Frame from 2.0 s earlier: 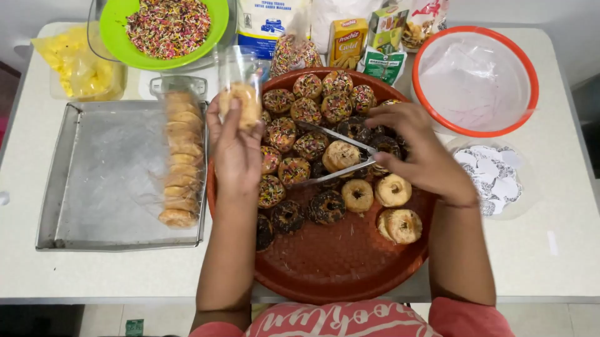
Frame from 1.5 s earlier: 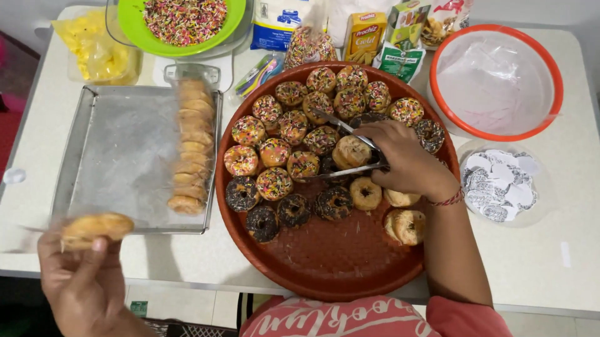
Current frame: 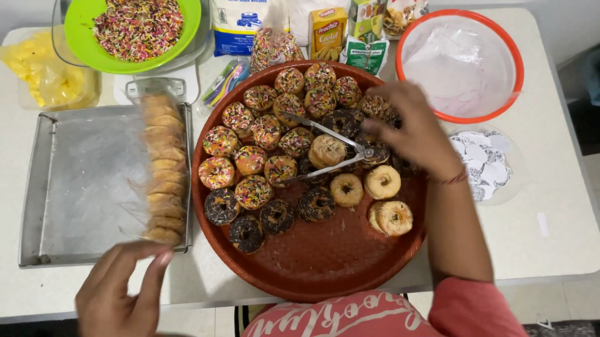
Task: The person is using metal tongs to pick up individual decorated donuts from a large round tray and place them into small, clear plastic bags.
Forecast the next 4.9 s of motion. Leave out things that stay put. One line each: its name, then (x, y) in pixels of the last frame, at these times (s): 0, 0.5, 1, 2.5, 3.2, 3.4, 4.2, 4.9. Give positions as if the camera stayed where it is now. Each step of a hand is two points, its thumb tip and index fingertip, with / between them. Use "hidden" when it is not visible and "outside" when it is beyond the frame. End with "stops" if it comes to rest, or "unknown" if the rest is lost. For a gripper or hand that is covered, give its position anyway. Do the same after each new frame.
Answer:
metal tongs: (336, 150) (336, 150) (336, 150) (331, 150) (326, 149) (327, 131) (337, 121) (336, 125)
small clear plastic bag: hidden (428, 75) (352, 110) (299, 130) (286, 110) (265, 97) (288, 111) (298, 121)
plain golden donut: (328, 150) (328, 150) (328, 150) (328, 150) (328, 150) (326, 139) (318, 118) (318, 118)
left hand: (166, 252)/(167, 250) (297, 110)/(296, 121) (303, 125)/(284, 89) (285, 110)/(284, 113) (266, 100)/(277, 114) (239, 98)/(256, 110) (279, 106)/(291, 102) (293, 114)/(298, 106)
right hand: (362, 126)/(365, 95) (421, 92)/(426, 77) (368, 110)/(353, 99) (327, 175)/(333, 117) (321, 178)/(315, 118) (328, 159)/(334, 103) (338, 129)/(337, 109) (336, 132)/(335, 114)

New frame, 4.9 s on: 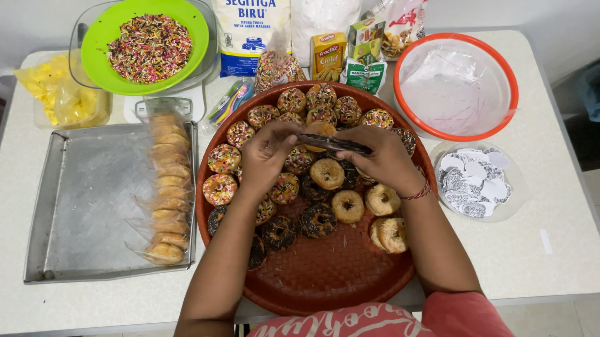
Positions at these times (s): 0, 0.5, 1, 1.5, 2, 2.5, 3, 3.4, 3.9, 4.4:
metal tongs: (335, 144) (327, 167) (308, 145) (314, 147) (354, 149) (361, 114) (362, 119) (352, 137) (350, 146) (339, 151)
small clear plastic bag: (298, 140) (317, 165) (282, 139) (272, 138) (246, 131) (249, 129) (248, 129) (250, 130) stops
plain golden donut: (320, 134) (320, 134) (320, 134) (320, 134) (320, 134) (320, 134) (320, 134) (320, 134) (315, 139) (294, 146)
left hand: (294, 133)/(298, 126) (323, 186)/(327, 165) (294, 144)/(248, 98) (243, 120)/(246, 118) (211, 120)/(224, 118) (213, 117)/(226, 118) (213, 118)/(226, 118) (215, 118)/(230, 119) stops
right hand: (336, 151)/(334, 133) (334, 177)/(325, 149) (315, 161)/(315, 141) (325, 168)/(331, 132) (372, 171)/(366, 131) (376, 138)/(375, 124) (366, 138)/(374, 119) (357, 160)/(369, 128) (360, 167)/(368, 135) (349, 169)/(353, 142)

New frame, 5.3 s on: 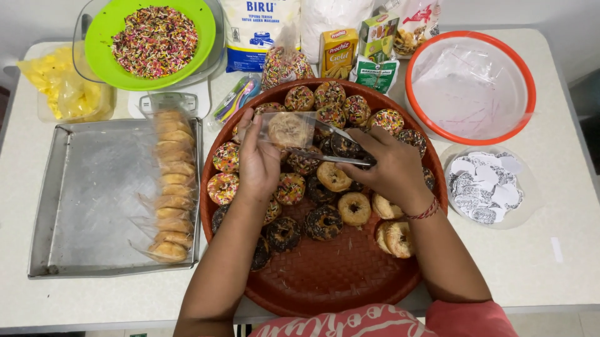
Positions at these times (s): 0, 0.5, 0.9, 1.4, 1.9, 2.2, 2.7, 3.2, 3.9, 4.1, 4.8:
small clear plastic bag: (281, 129) (284, 128) (284, 123) (284, 123) (275, 123) (282, 123) (270, 123) (116, 266) (170, 252) (174, 254) (169, 253)
plain golden donut: (287, 130) (289, 128) (292, 125) (289, 124) (277, 121) (275, 122) (253, 121) (124, 259) (175, 252) stops
left hand: (257, 119)/(251, 112) (275, 129)/(260, 101) (267, 123)/(254, 96) (278, 124)/(265, 101) (265, 119)/(251, 101) (277, 121)/(264, 104) (263, 127)/(247, 115) (114, 277)/(66, 244) (142, 259)/(164, 238) (162, 264)/(174, 249) (143, 237)/(126, 239)

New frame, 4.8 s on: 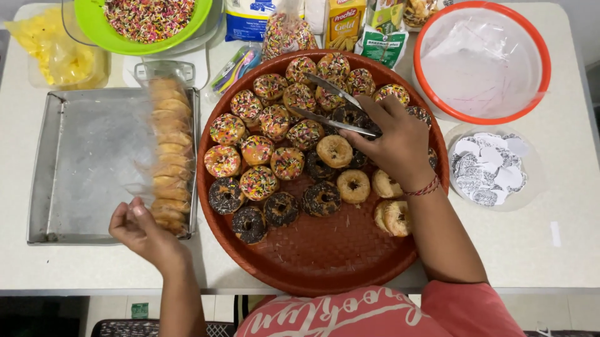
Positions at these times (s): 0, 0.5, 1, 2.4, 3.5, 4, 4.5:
metal tongs: (339, 110) (341, 105) (346, 100) (342, 125) (340, 131) (356, 140) (356, 140)
left hand: (137, 207)/(119, 209) (66, 203)/(109, 179) (108, 114)/(149, 99) outside/(1, 208) (147, 261)/(77, 222) (280, 166)/(233, 88) (307, 144)/(281, 98)
right hand: (343, 131)/(357, 100) (343, 131)/(358, 98) (346, 130)/(363, 97) (349, 146)/(360, 111) (342, 161)/(356, 110) (443, 100)/(463, 59) (461, 71)/(460, 73)

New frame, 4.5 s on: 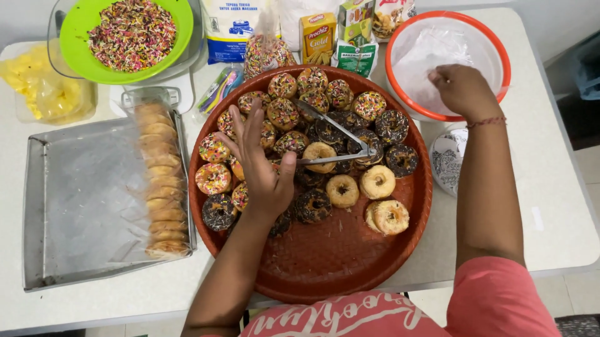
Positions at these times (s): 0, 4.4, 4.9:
small clear plastic bag: (429, 77) (246, 122) (245, 121)
left hand: (291, 150)/(263, 110) (241, 122)/(254, 127) (241, 118)/(252, 130)

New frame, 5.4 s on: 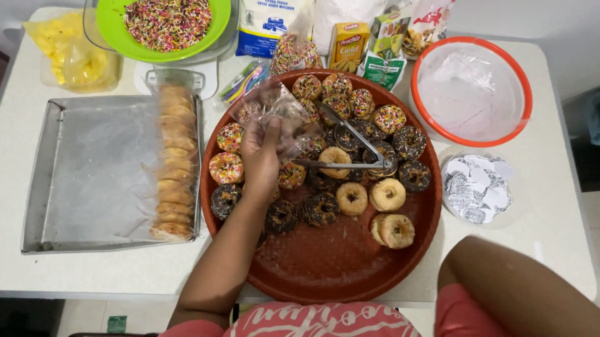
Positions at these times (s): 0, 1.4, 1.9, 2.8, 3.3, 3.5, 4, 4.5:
metal tongs: (350, 147) (372, 147) (379, 170) (374, 158) (355, 148) (354, 139) (349, 138) (348, 134)
small clear plastic bag: (277, 114) (276, 102) (277, 100) (282, 104) (285, 105) stops
plain golden donut: (335, 162) (335, 162) (335, 162) (332, 140) (314, 130) (310, 130) (307, 129) (303, 121)
left hand: (274, 117)/(278, 122) (267, 92)/(272, 94) (270, 96)/(255, 72) (278, 101)/(274, 91) (287, 103)/(286, 112) (279, 98)/(279, 110) (272, 98)/(263, 81) (276, 98)/(271, 107)
right hand: (556, 202)/(580, 191) (395, 176)/(394, 146) (390, 191)/(401, 169) (395, 182)/(401, 148) (371, 173)/(381, 140) (371, 161)/(375, 126) (366, 158)/(369, 128) (361, 156)/(368, 124)

